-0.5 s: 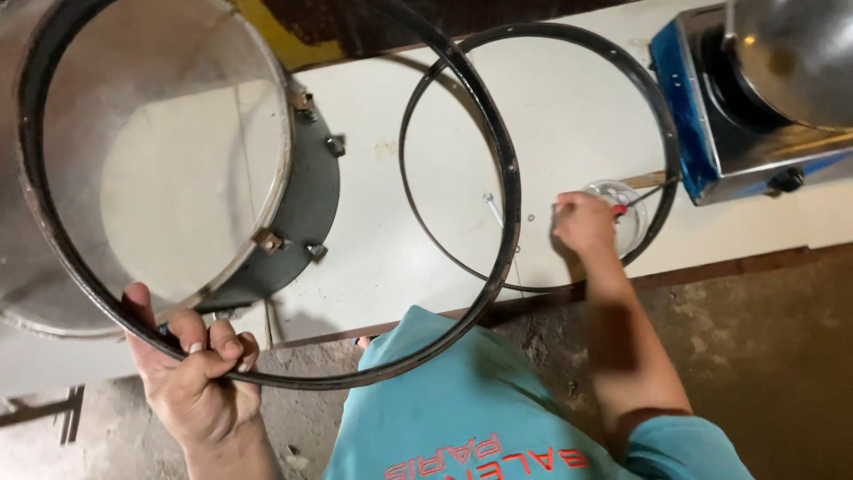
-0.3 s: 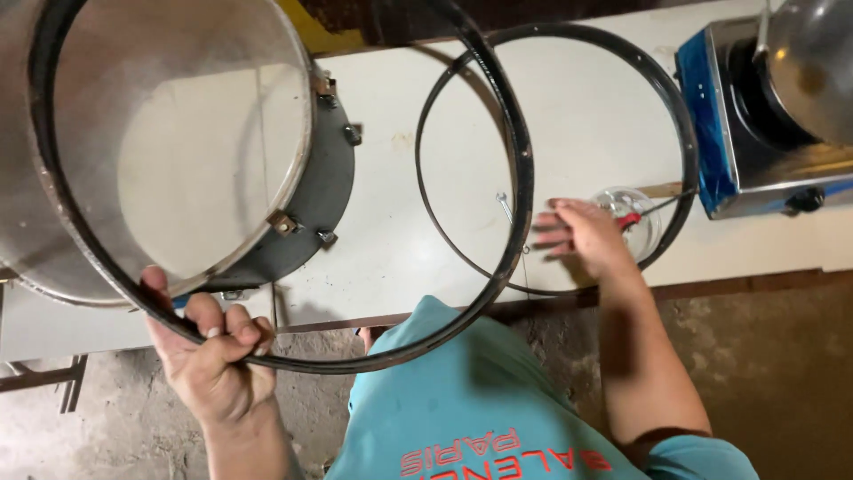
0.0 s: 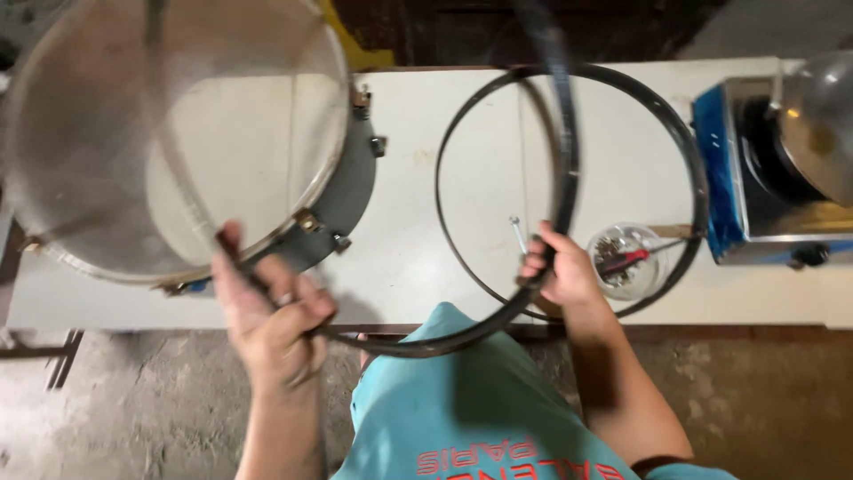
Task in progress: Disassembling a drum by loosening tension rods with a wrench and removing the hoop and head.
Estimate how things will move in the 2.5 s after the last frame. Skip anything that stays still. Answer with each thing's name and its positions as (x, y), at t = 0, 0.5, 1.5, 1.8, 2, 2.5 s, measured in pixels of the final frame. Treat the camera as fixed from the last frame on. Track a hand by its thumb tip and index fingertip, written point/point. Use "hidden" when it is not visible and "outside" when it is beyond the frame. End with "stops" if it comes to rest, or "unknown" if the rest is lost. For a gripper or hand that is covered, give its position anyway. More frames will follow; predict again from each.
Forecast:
black metal drum hoop: (363, 144) (577, 164) (574, 191) (579, 190) stops
left hand: (313, 300)/(233, 229) (454, 254)/(414, 207) (466, 261)/(429, 237) (449, 272)/(436, 251) (373, 294)/(381, 261) (49, 223)/(10, 232)
right hand: (540, 223)/(544, 250) (704, 265)/(701, 267) (678, 276)/(696, 290) (641, 264)/(675, 258) (501, 251)/(509, 239) (286, 159)/(341, 127)

